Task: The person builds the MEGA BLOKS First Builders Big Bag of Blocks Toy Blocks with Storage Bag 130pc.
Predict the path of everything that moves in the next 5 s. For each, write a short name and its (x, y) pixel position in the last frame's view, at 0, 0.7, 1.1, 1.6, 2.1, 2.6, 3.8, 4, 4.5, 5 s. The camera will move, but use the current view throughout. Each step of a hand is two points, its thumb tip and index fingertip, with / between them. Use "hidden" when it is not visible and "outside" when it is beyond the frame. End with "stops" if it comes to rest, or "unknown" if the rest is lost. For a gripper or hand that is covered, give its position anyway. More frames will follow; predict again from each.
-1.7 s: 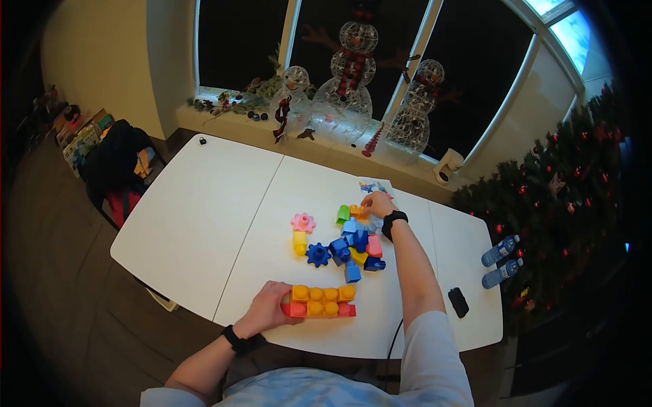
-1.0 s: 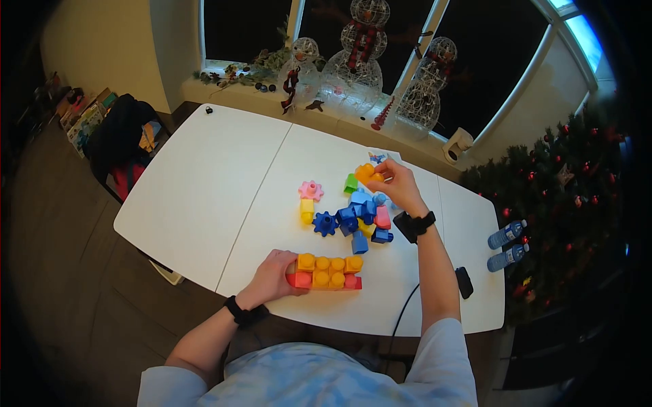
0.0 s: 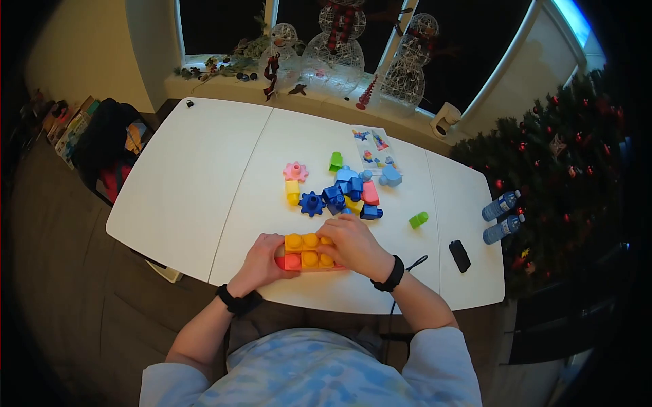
yellow block: (354, 205) (354, 205) (353, 203) (342, 203) (289, 228) (294, 239) stops
dark blue block: (371, 213) (371, 213) (371, 213) (371, 213) (371, 213) (371, 213) (371, 213) (376, 217) (357, 217) (316, 234)
left hand: (296, 271)/(292, 241) (302, 271)/(293, 231) (300, 270)/(294, 236) (298, 270)/(292, 236) (301, 271)/(293, 239) (301, 270)/(293, 240) (299, 270)/(294, 237) (298, 271)/(293, 237) (307, 272)/(295, 227) (305, 269)/(297, 234)
right hand: (318, 247)/(320, 237) (384, 214)/(387, 213) (356, 208)/(359, 198) (345, 214)/(342, 182) (290, 238)/(290, 202) (298, 246)/(283, 227) (383, 211)/(386, 191) (377, 227)/(379, 208) (359, 226)/(361, 199) (321, 244)/(313, 220)

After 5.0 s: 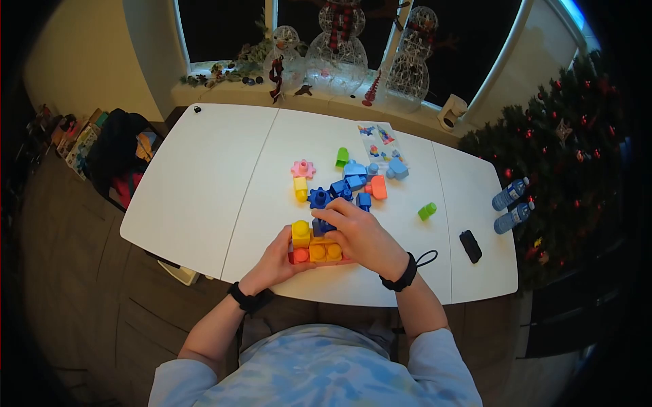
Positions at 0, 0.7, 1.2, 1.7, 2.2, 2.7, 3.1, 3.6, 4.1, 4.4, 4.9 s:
yellow block: (301, 188) (301, 188) (301, 188) (301, 188) (301, 188) (301, 188) (301, 188) (301, 188) (301, 188) (300, 191) (333, 177)
dark blue block: (364, 201) (364, 201) (364, 204) (373, 218) (381, 221) (364, 209) (336, 229) (335, 230) (332, 236) stops
right hand: (327, 236)/(318, 212) (321, 239)/(312, 213) (378, 212)/(360, 199) (375, 225)/(368, 214) (377, 225)/(378, 214) (367, 214)/(373, 189) (334, 239)/(329, 215) (333, 242)/(330, 217) (331, 180)/(314, 175) (303, 180)/(297, 181) (334, 192)/(334, 170)

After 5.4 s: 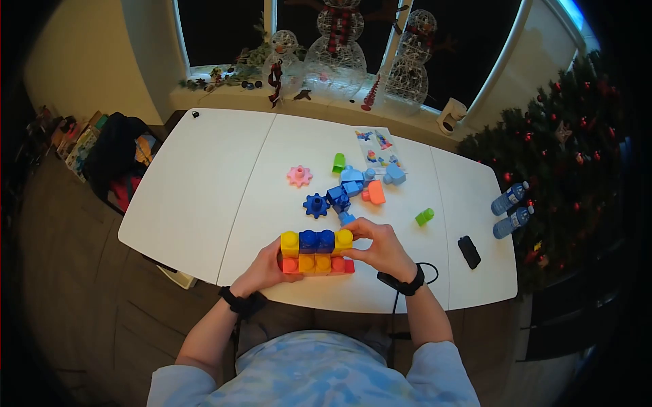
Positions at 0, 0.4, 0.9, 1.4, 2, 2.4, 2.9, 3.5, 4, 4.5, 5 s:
dark blue block: (341, 203) (341, 203) (341, 203) (341, 203) (341, 203) (341, 203) (341, 203) (345, 186) (310, 236) stops
green block: (425, 217) (425, 217) (420, 210) (417, 205) (293, 235) stops
left hand: (302, 276)/(301, 242) (304, 274)/(301, 244) (303, 275)/(301, 240) (304, 275)/(296, 226) (302, 249)/(298, 229) (300, 249)/(297, 228) (301, 249)/(297, 225) (300, 251)/(297, 230) (300, 249)/(296, 230) (307, 252)/(300, 226) (306, 251)/(300, 228)
right hand: (341, 251)/(343, 228) (341, 251)/(342, 229) (397, 211)/(414, 182) (411, 208)/(418, 192) (293, 245)/(285, 218) (291, 245)/(282, 220) (346, 196)/(347, 185) (344, 189)/(344, 170) (312, 239)/(310, 220) (341, 193)/(335, 176) (337, 196)/(328, 182)

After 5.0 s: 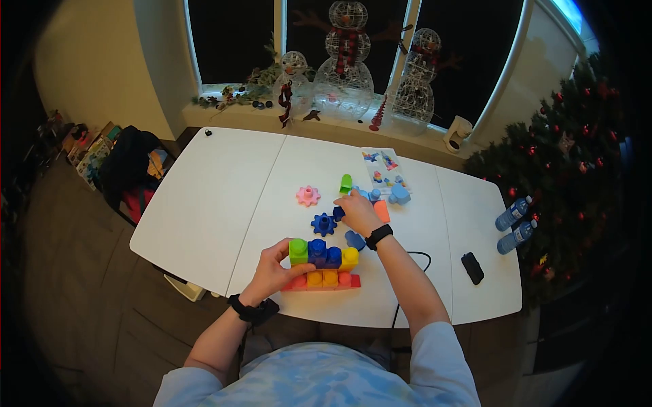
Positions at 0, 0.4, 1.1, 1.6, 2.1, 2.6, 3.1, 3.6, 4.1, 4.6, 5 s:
red and orange block structure: (323, 273) (323, 272) (322, 273) (325, 271) (325, 270) (324, 272) (323, 272) (307, 265) (299, 259) (300, 258) (298, 246)
yellow block: (349, 257) (349, 258) (352, 252) (351, 258) (350, 259) (348, 261) (343, 263) (328, 252) (320, 244) (323, 243) (319, 237)
dark blue block: hidden hidden hidden hidden hidden hidden hidden hidden (287, 251) (291, 248) (289, 235)
dark blue block: (334, 257) (334, 257) hidden hidden hidden hidden hidden hidden (303, 250) (307, 247) (305, 234)
dark blue block: (317, 250) (318, 250) (319, 250) (317, 251) (313, 257) (312, 260) (305, 256) (290, 242) (283, 234) (290, 232) (287, 218)
dark blue block: (339, 213) (347, 200) (338, 248) (336, 252) (331, 259) (331, 261) (323, 259) (306, 242) (300, 232) (307, 230) (304, 215)
green block: (298, 250) (299, 251) (299, 250) (298, 252) (293, 257) (293, 258) (286, 254) (272, 243) (265, 236) (271, 235) (269, 220)
green block: (346, 183) (346, 183) (346, 183) (346, 183) (346, 183) (346, 183) (345, 205) (350, 216) (349, 217) (339, 220) (321, 216)
pink gear block: (308, 195) (308, 195) (308, 195) (308, 195) (303, 196) (337, 232) stops
dark blue gear block: (323, 224) (323, 224) (323, 224) (323, 224) (317, 228) (361, 240) stops
light blue wide rounded block: (357, 196) (357, 196) (357, 196) (357, 196) (357, 196) (357, 196) (360, 200) (369, 213) stops
left hand: (312, 266)/(308, 245) (313, 266)/(308, 246) (314, 266)/(307, 246) (313, 269)/(307, 247) (312, 271)/(305, 248) (312, 272)/(305, 249) (309, 270)/(300, 248) (293, 259)/(286, 240) (286, 253)/(279, 231) (286, 249)/(282, 229) (285, 234)/(280, 216)
right hand: (343, 216)/(336, 202) (342, 201)/(344, 186) (334, 260)/(328, 231) (365, 197)/(362, 172) (309, 234)/(294, 202) (350, 212)/(337, 203) (355, 209)/(346, 195) (396, 213)/(397, 195) (358, 217)/(347, 209) (343, 229)/(336, 212) (322, 223)/(317, 205)

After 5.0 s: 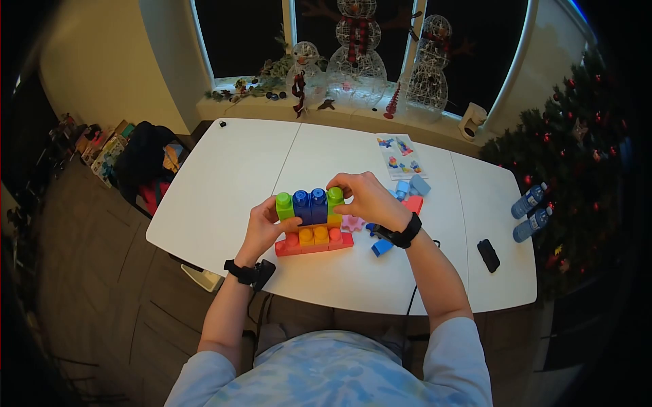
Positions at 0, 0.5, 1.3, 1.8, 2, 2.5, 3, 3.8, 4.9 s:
medium blue block: hidden hidden (392, 208) (395, 225) (392, 193) (295, 184) (295, 187) (300, 189) (300, 189)
medium blue block: (382, 246) (382, 246) (382, 246) (382, 246) (382, 246) (382, 246) (382, 246) (378, 248) (317, 186)
right hand: (336, 206)/(331, 188) (338, 210)/(329, 187) (404, 207)/(395, 197) (399, 229)/(398, 215) (391, 201)/(392, 182) (300, 189)/(290, 170) (299, 193)/(288, 174) (382, 255)/(372, 238) (319, 191)/(310, 165)

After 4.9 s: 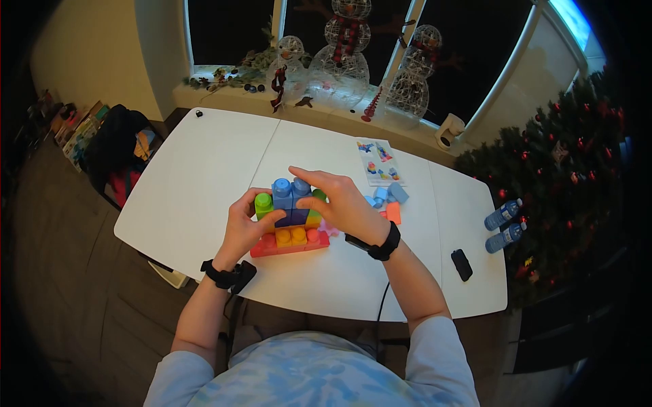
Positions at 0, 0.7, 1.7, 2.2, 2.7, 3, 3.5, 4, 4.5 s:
green block: (318, 196) (319, 201) (314, 211) (316, 211) (318, 202) stops
light blue wide rounded block: (371, 200) (356, 202) (287, 180) stops
small light blue block: (381, 194) (381, 194) (381, 194) (381, 194) (381, 194) (381, 194) (377, 189) (373, 183) (325, 156)
left hand: (282, 210)/(275, 193) (282, 211)/(275, 194) (283, 212)/(274, 195) (283, 210)/(274, 194) (284, 212)/(273, 192) (295, 207)/(276, 169) (293, 206)/(286, 183) (297, 204)/(285, 186) (298, 199)/(288, 185)
right hand: (304, 198)/(296, 169) (352, 213)/(354, 192) (286, 175)/(286, 156) (293, 182)/(286, 161) (342, 142)/(340, 114) (390, 170)/(390, 162) (374, 201)/(374, 187) (370, 185)/(373, 169) (328, 167)/(316, 135)

